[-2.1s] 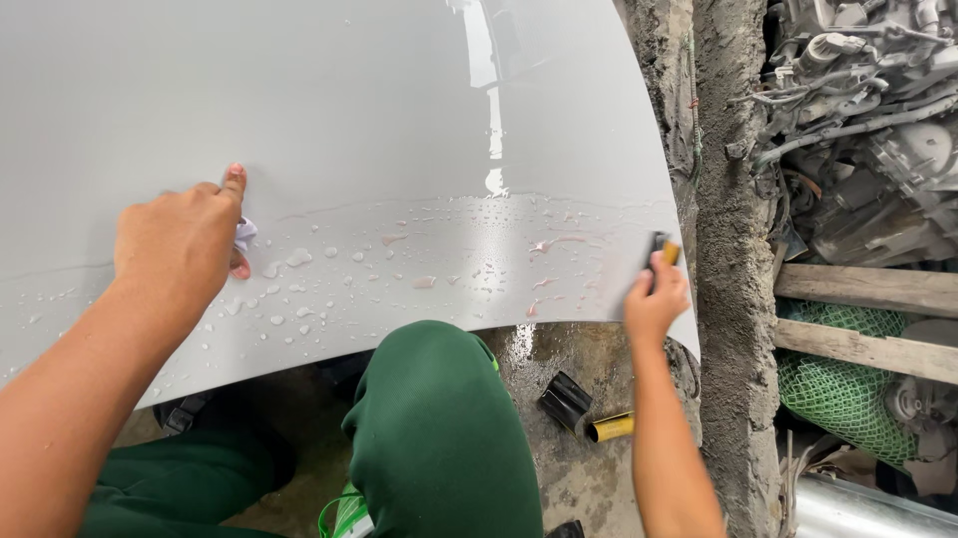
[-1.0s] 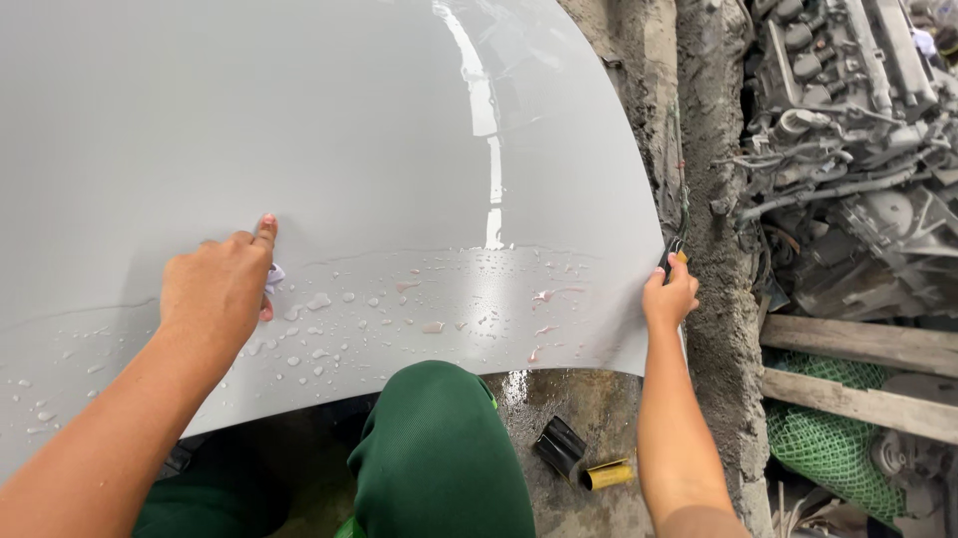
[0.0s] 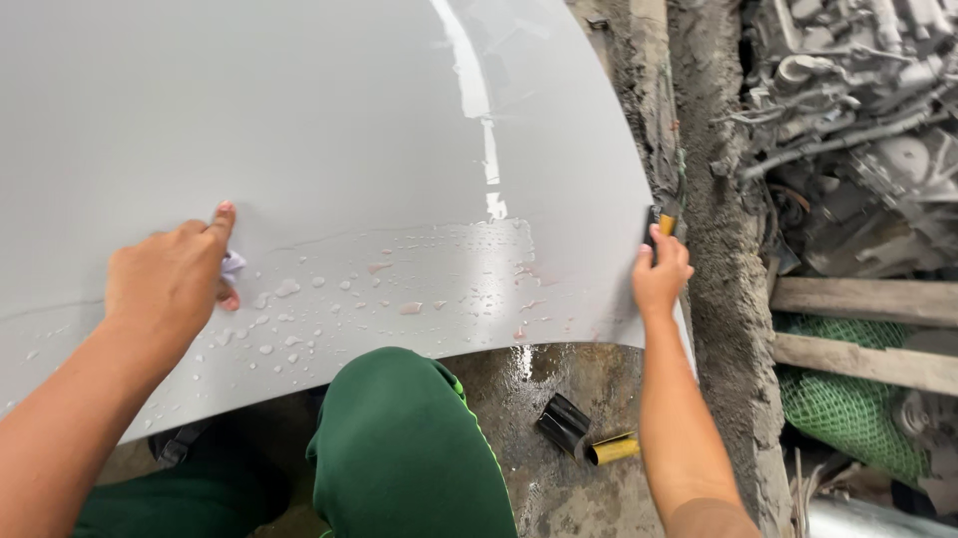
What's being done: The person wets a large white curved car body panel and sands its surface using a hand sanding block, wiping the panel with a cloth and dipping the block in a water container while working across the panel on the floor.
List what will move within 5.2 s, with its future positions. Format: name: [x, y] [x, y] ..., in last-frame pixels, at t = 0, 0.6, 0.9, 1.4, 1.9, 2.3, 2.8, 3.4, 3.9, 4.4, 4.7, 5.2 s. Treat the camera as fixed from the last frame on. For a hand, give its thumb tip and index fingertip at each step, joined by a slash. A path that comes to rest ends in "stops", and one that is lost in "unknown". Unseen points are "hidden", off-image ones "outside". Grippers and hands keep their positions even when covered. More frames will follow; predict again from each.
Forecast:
black and yellow sanding block: [659, 230] [653, 237] [578, 254] [606, 273] [645, 294] [635, 309] [647, 313] [686, 338] [685, 344] [654, 361] [676, 357] [671, 366]
crumpled pale lavender cloth: [230, 266] [243, 271] [237, 273] [235, 267] [234, 266] [238, 262] [232, 266] [222, 264] [213, 264] [201, 265] stops
left hand: [212, 273]/[223, 205] [226, 289]/[228, 210] [231, 290]/[232, 217] [221, 286]/[223, 205] [228, 283]/[221, 206] [234, 280]/[228, 206] [237, 251]/[217, 220] [225, 261]/[202, 212] [217, 264]/[197, 209] [205, 252]/[187, 214] [197, 267]/[185, 212] [191, 269]/[188, 202]
right hand: [634, 247]/[641, 222] [628, 253]/[640, 230] [573, 288]/[575, 264] [614, 302]/[618, 279] [635, 320]/[641, 299] [641, 338]/[649, 317] [651, 350]/[659, 330] [669, 362]/[675, 341] [663, 363]/[672, 342] [650, 372]/[662, 354] [651, 366]/[667, 354] [664, 370]/[678, 359]

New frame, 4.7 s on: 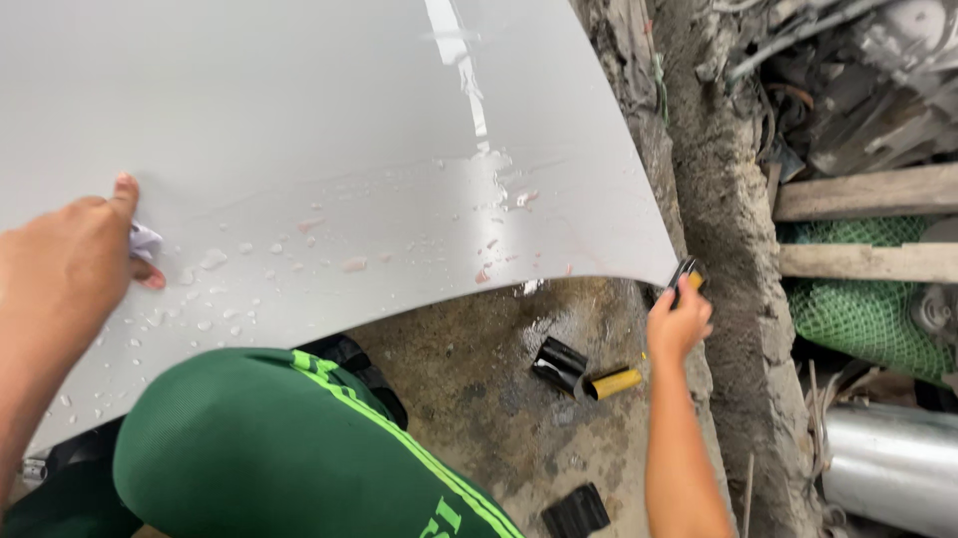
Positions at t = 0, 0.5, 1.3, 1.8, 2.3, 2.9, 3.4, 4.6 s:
black and yellow sanding block: [687, 279] [683, 290] [702, 271] [677, 248] [643, 241] [665, 213] [677, 189] [613, 236]
crumpled pale lavender cloth: [144, 242] [148, 244] [138, 246] [149, 246] [253, 208] [472, 196] stops
left hand: [147, 244]/[122, 190] [142, 247]/[123, 179] [160, 266]/[123, 204] [168, 260]/[133, 195] [262, 217]/[244, 191] [371, 266]/[379, 127] [333, 224]/[328, 164] [312, 236]/[279, 175]
right hand: [661, 293]/[677, 278] [676, 295]/[691, 282] [682, 296]/[697, 281] [655, 261]/[673, 244] [638, 247]/[655, 227] [636, 238]/[653, 217] [652, 224]/[669, 206] [616, 245]/[626, 219]

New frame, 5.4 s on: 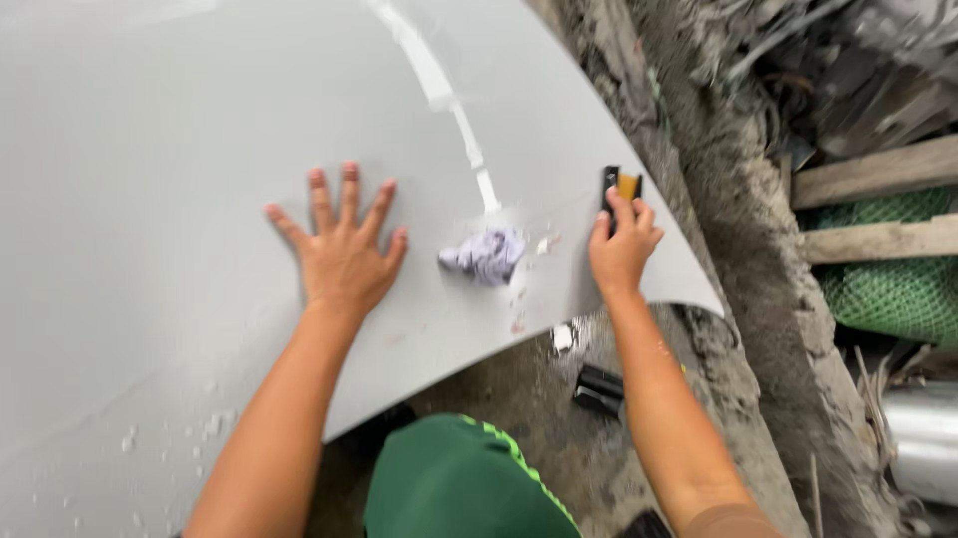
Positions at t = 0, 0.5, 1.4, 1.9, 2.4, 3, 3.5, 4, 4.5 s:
black and yellow sanding block: [620, 194] [610, 223] [629, 276] [699, 301] [707, 264] [655, 190] [616, 209] [603, 215] [589, 197]
left hand: [402, 230]/[390, 178] [437, 208]/[422, 154] [435, 201]/[421, 149] [432, 201]/[420, 150] [436, 199]/[421, 146] [443, 193]/[427, 142] stops
right hand: [598, 224]/[606, 197] [603, 251]/[610, 223] [625, 298]/[634, 270] [694, 321]/[703, 301] [686, 285]/[695, 265] [647, 217]/[652, 192] [616, 238]/[615, 210] [607, 237]/[606, 210] [595, 221]/[593, 194]

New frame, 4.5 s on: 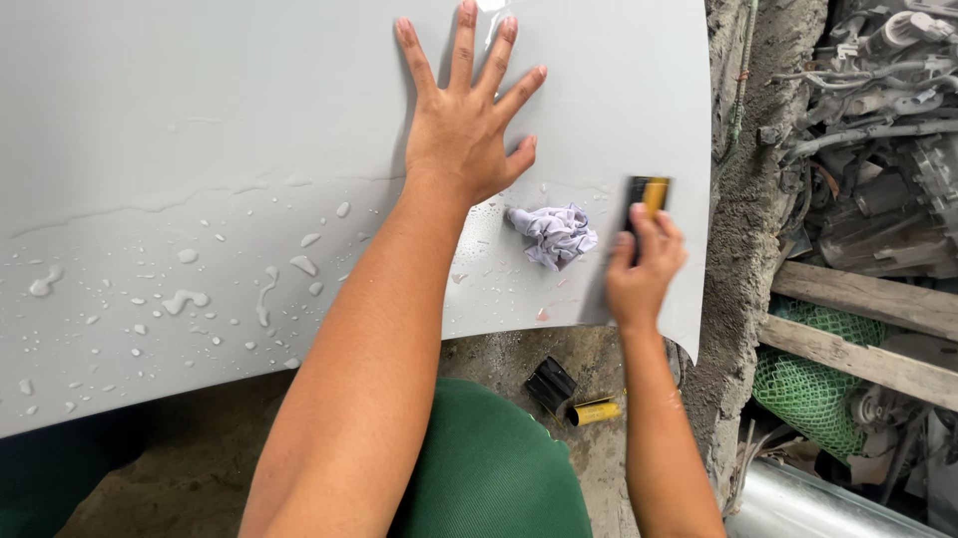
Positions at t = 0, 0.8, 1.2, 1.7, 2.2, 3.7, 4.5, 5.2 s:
black and yellow sanding block: [645, 208] [658, 260] [682, 303] [685, 333] [669, 314] [576, 296] [684, 300] [638, 265]
left hand: [530, 140]/[542, 68] [531, 132]/[541, 62] [531, 133]/[539, 62] [524, 135]/[537, 64] [522, 133]/[533, 65] [511, 135]/[519, 65] [505, 141]/[513, 75] [507, 138]/[518, 68]
right hand: [639, 234]/[651, 206] [645, 286]/[663, 260] [653, 327]/[672, 307] [668, 350]/[686, 334] [654, 339]/[670, 320] [558, 323]/[579, 297] [653, 309]/[678, 290] [608, 288]/[629, 265]

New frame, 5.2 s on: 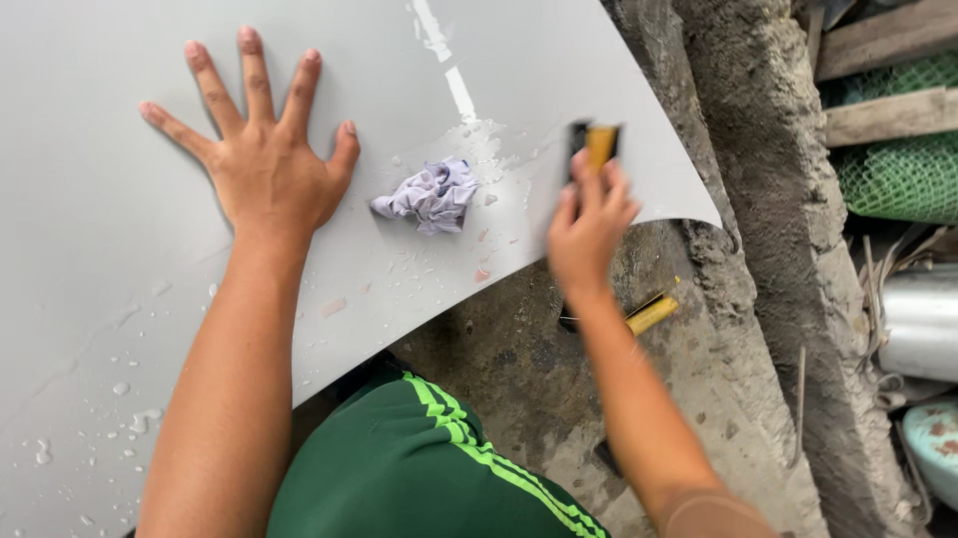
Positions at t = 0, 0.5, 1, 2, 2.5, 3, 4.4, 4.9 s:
black and yellow sanding block: [594, 155] [563, 126] [632, 60] [386, 184] [532, 201] [621, 176] [556, 127] [379, 160]
left hand: [343, 128]/[313, 54] [351, 124]/[319, 51] [463, 231]/[468, 147] [115, 290]/[6, 225] [117, 282]/[18, 218] [120, 277]/[19, 215] [107, 290]/[3, 222] [104, 292]/[0, 223]
right hand: [577, 195]/[584, 161] [555, 163]/[562, 120] [613, 90]/[627, 67] [391, 225]/[382, 201] [515, 230]/[523, 207] [599, 195]/[605, 173] [544, 160]/[540, 141] [399, 199]/[388, 180]

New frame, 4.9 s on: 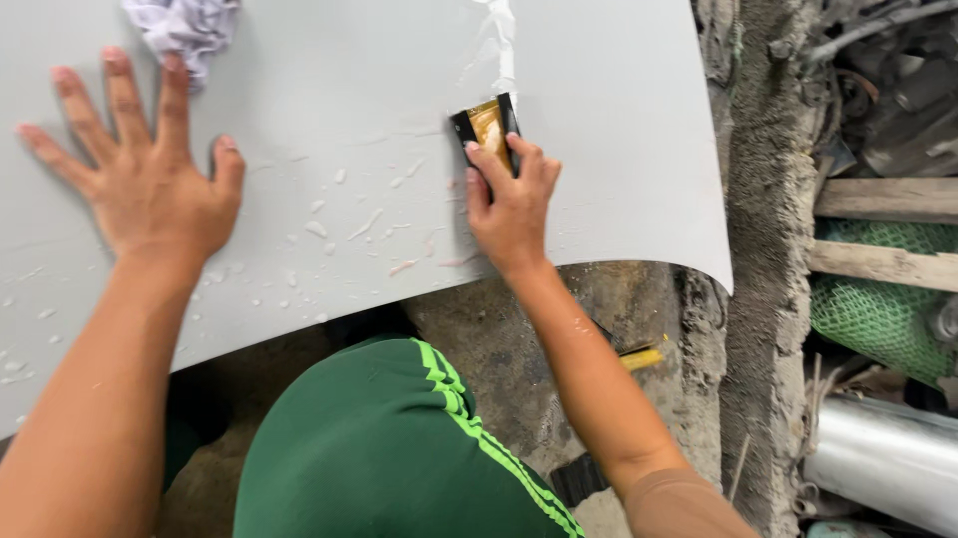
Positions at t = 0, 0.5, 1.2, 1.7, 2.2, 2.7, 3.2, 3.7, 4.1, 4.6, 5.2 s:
black and yellow sanding block: [486, 134] [644, 139] [695, 206] [737, 255] [707, 223] [624, 205] [516, 210] [464, 218] [598, 150] [659, 124] [723, 138]
left hand: [227, 147]/[174, 48] [223, 153]/[171, 52] [219, 153]/[161, 57] [221, 144]/[159, 63] [226, 146]/[170, 56] [235, 139]/[181, 42] [253, 134]/[199, 45] [255, 128]/[201, 43] [252, 133]/[198, 46] [249, 140]/[197, 51] [237, 144]/[183, 49]
right hand: [487, 174]/[486, 154] [636, 173]/[644, 156] [676, 222]/[689, 209] [712, 271]/[727, 262] [686, 241]/[700, 227] [602, 230]/[611, 211] [508, 242]/[512, 222] [465, 252]/[465, 233] [577, 175]/[585, 156] [633, 139]/[643, 121] [698, 139]/[715, 121]

